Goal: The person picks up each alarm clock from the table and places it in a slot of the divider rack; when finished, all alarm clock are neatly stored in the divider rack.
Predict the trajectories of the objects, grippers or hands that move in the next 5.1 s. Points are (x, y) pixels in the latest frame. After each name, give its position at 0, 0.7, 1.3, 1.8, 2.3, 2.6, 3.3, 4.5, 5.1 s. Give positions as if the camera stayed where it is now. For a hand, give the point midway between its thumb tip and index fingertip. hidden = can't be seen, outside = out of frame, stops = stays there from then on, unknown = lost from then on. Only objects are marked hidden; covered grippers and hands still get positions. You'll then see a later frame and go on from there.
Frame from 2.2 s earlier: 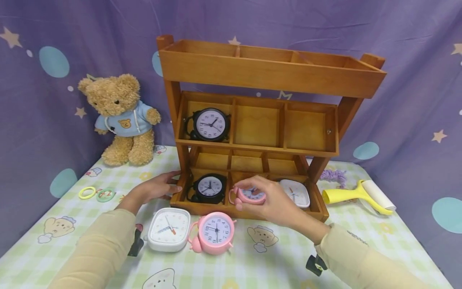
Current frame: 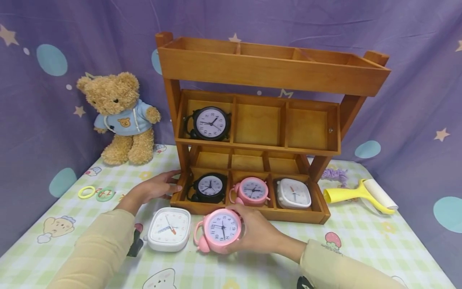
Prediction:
pink twin-bell alarm clock: (222, 230) (248, 203) (273, 151) (271, 124) (261, 121) (261, 122) (262, 122) (262, 128) (262, 128)
right hand: (217, 230) (243, 203) (270, 152) (269, 125) (257, 122) (255, 124) (252, 129) (263, 126) (242, 164)

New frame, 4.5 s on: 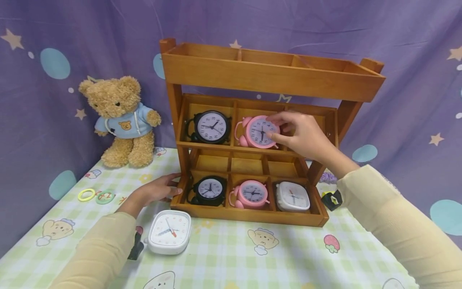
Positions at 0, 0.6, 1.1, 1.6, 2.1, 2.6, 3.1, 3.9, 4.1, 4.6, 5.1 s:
white square alarm clock: (170, 231) (170, 231) (170, 231) (170, 231) (170, 231) (173, 234) (175, 236) (188, 235) (193, 232) (216, 217) (249, 192)
right hand: (263, 130) (243, 167) (209, 205) (184, 227) (172, 231) (174, 234) (174, 235) (184, 234) (190, 231) (212, 216) (245, 193)

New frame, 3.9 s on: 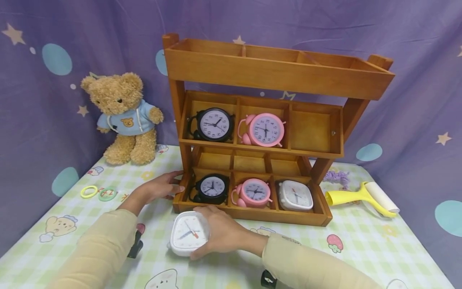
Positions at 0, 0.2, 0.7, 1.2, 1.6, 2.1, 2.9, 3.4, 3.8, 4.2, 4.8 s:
white square alarm clock: (190, 233) (196, 230) (219, 215) (253, 191) (289, 166) (317, 135) (312, 130) stops
right hand: (186, 232) (192, 230) (214, 215) (248, 192) (284, 167) (312, 136) (308, 129) (308, 131) (307, 131) (312, 130) (322, 137)

